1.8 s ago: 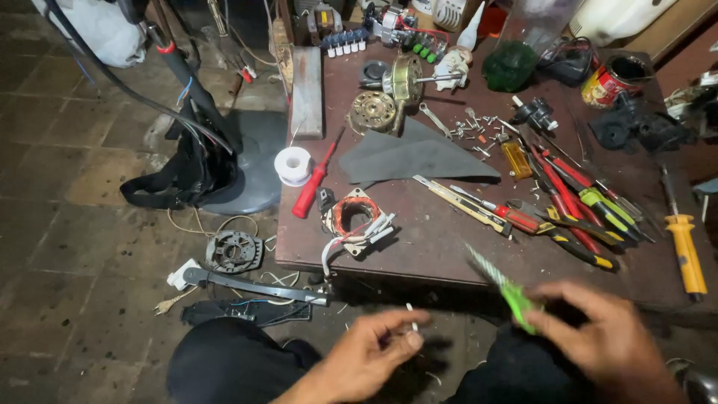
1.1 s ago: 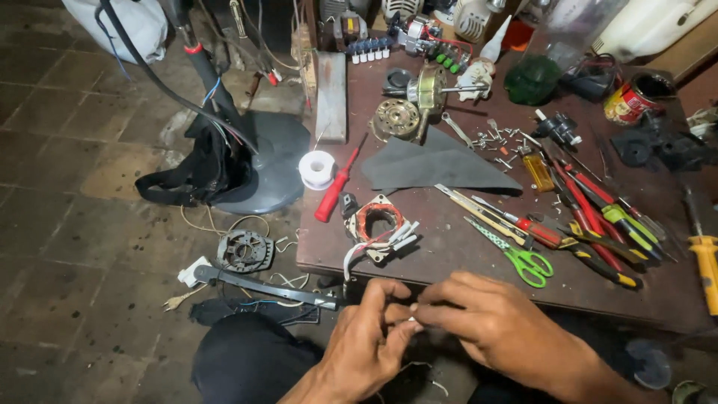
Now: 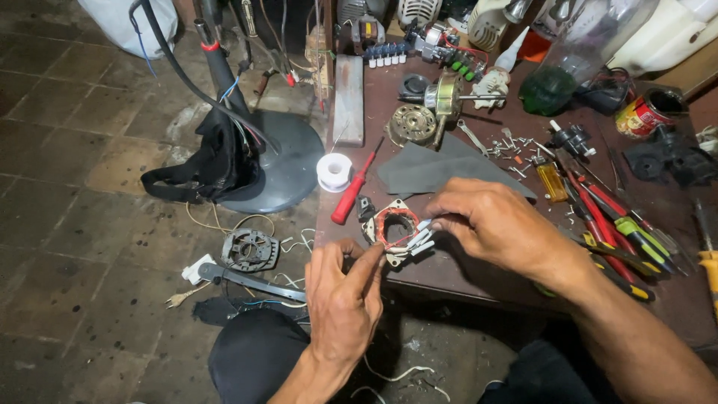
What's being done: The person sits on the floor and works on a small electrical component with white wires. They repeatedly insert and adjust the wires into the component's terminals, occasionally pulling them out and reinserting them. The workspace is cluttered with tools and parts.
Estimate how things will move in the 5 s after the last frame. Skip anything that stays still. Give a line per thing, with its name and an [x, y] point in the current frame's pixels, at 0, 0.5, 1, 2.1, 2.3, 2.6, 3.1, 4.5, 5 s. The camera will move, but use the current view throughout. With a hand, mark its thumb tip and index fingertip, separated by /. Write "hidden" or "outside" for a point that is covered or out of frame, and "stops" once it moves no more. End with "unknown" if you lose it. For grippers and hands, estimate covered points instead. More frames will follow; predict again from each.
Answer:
left hand: [382, 260]/[383, 243] [383, 257]/[382, 243] [382, 259]/[383, 241] [381, 257]/[384, 240] [384, 256]/[385, 242] [392, 248]/[393, 229] [390, 242]/[393, 244] [393, 245]/[396, 244] [395, 245]/[397, 246]
right hand: [434, 225]/[429, 217] [436, 226]/[427, 219] [432, 227]/[428, 222] [425, 229]/[412, 229] [426, 228]/[412, 226] [421, 231]/[421, 235] [419, 236]/[423, 236] [416, 240]/[422, 240] [414, 243]/[409, 238]

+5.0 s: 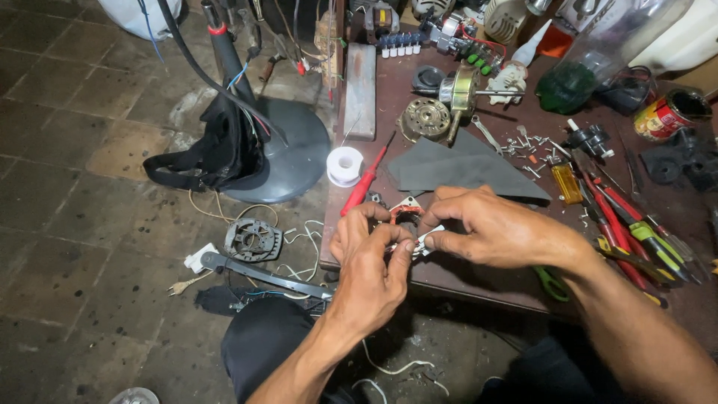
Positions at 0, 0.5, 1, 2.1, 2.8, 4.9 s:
left hand: [409, 244]/[409, 246] [409, 247]/[410, 247] [414, 248]/[420, 244] [439, 257]/[427, 251] [441, 256]/[428, 253] [220, 294]/[231, 308]
right hand: [426, 243]/[421, 236] [428, 244]/[418, 241] [429, 243]/[427, 236] [445, 254]/[431, 224] [450, 252]/[452, 242] [302, 253]/[305, 256]

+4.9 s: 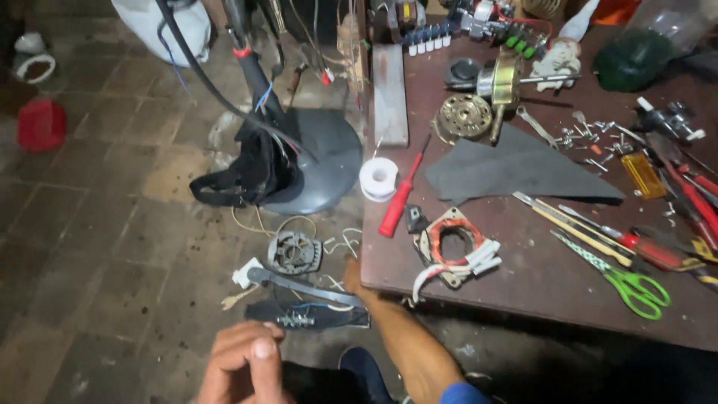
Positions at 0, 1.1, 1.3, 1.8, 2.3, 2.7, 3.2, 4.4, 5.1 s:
long white tying cord: [346, 242] [342, 246] [341, 247] [305, 268] outside outside outside outside outside
left hand: [262, 337]/[274, 350] [269, 342]/[275, 349] [271, 334]/[277, 344] [264, 328]/[271, 332] [304, 354]/[328, 364] [311, 334]/[331, 348] [295, 357]/[311, 377] [392, 371]/[404, 390] [396, 395]/outside
right hand: [344, 262]/[347, 264] [337, 288]/[337, 288] [344, 285]/[343, 287] [321, 301]/[300, 293] [373, 367]/[349, 336] outside/[419, 394] outside outside outside

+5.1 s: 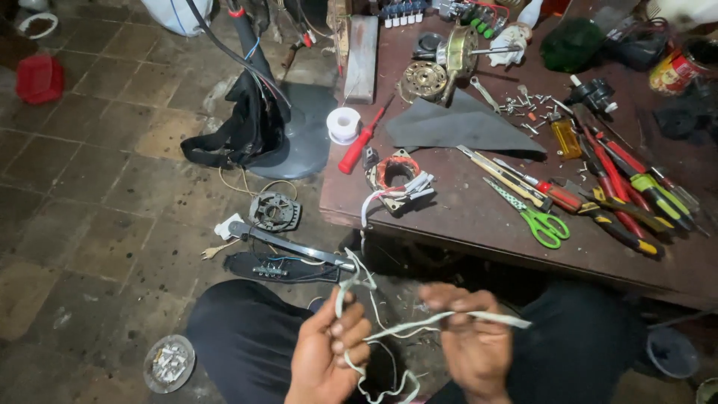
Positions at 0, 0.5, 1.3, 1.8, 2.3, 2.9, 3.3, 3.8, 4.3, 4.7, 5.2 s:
motor stator with red coil and white wires: [398, 181] [398, 181] [398, 181] [404, 179] [394, 168] [392, 159] [397, 162] [403, 173] stops
long white tying cord: [387, 331] [406, 307] [467, 242] [467, 239] [470, 224] [443, 207] [444, 205] [437, 211] [416, 205] [410, 198] [412, 198]
left hand: [338, 291]/[349, 301] [399, 309]/[399, 288] [413, 222]/[386, 140] [409, 214]/[390, 139] [408, 194]/[382, 129] [405, 185]/[382, 128] [414, 191]/[389, 129] [416, 203]/[392, 145] [371, 172]/[394, 145] [378, 172]/[414, 150] [389, 161]/[405, 157]
right hand: [453, 321]/[450, 314] [424, 313]/[417, 307] [458, 234]/[457, 230] [455, 230]/[456, 227] [458, 215]/[460, 209] [434, 196]/[435, 195] [434, 199]/[435, 191] [421, 201]/[423, 192] [412, 208]/[419, 213] stops

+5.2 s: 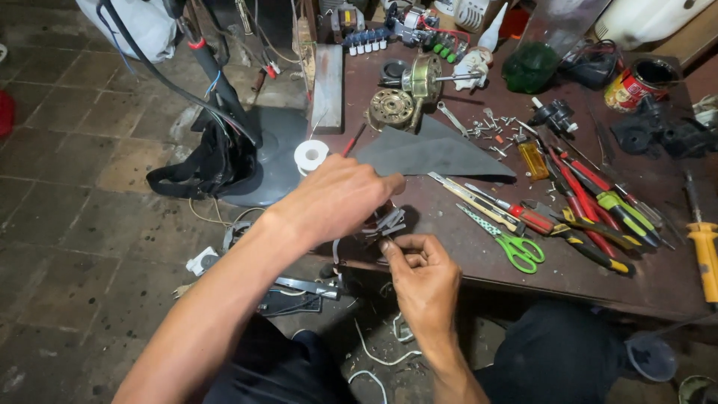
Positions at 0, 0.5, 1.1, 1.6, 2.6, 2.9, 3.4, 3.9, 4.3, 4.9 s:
long white tying cord: [386, 237] [395, 238] [396, 241] [394, 237] [404, 238] [403, 237] [404, 238] [397, 245] [391, 240] [361, 197]
left hand: [360, 200]/[376, 195] [347, 202]/[368, 184] [355, 188]/[355, 196] [359, 201]/[365, 189] [370, 241]/[382, 218] [370, 241]/[381, 221] [372, 239]/[371, 192] [358, 195]/[367, 202] [317, 135]/[318, 137] [274, 70]/[278, 80]
right hand: [387, 246]/[394, 247] [389, 246]/[410, 205] [398, 251]/[418, 209] [392, 242]/[406, 211] [393, 237]/[408, 207] [392, 236]/[405, 207] [395, 241]/[414, 208] [402, 265]/[406, 257] [402, 267]/[405, 249] [399, 276]/[406, 265]

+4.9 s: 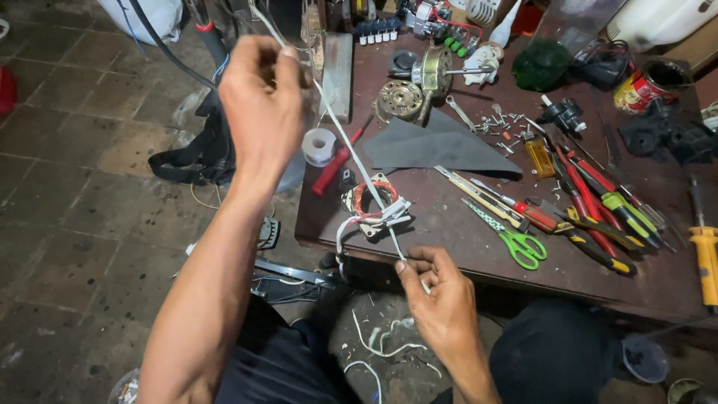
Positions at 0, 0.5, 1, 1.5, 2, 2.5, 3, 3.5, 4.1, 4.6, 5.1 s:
long white tying cord: [368, 185] [410, 268] [407, 265] [400, 250] [393, 238] [392, 239] [398, 242] [414, 246] [409, 232] [404, 230] [402, 230]
left hand: [288, 52]/[292, 62] [441, 388]/[437, 385] [405, 262]/[413, 266] [394, 245]/[403, 261] [397, 242]/[398, 248] [390, 245]/[387, 246] [402, 250]/[392, 248] [400, 246]/[388, 241] [397, 237]/[399, 226] [384, 212]/[379, 207] [380, 205]/[370, 188]
right hand: [402, 266]/[409, 256] [445, 254]/[397, 278] [418, 264]/[412, 271] [410, 270]/[403, 247] [404, 254]/[399, 251] [397, 256]/[394, 253] [407, 236]/[409, 248] [530, 247]/[540, 243] [420, 249]/[416, 240] [419, 254]/[417, 257] [415, 257]/[416, 265]

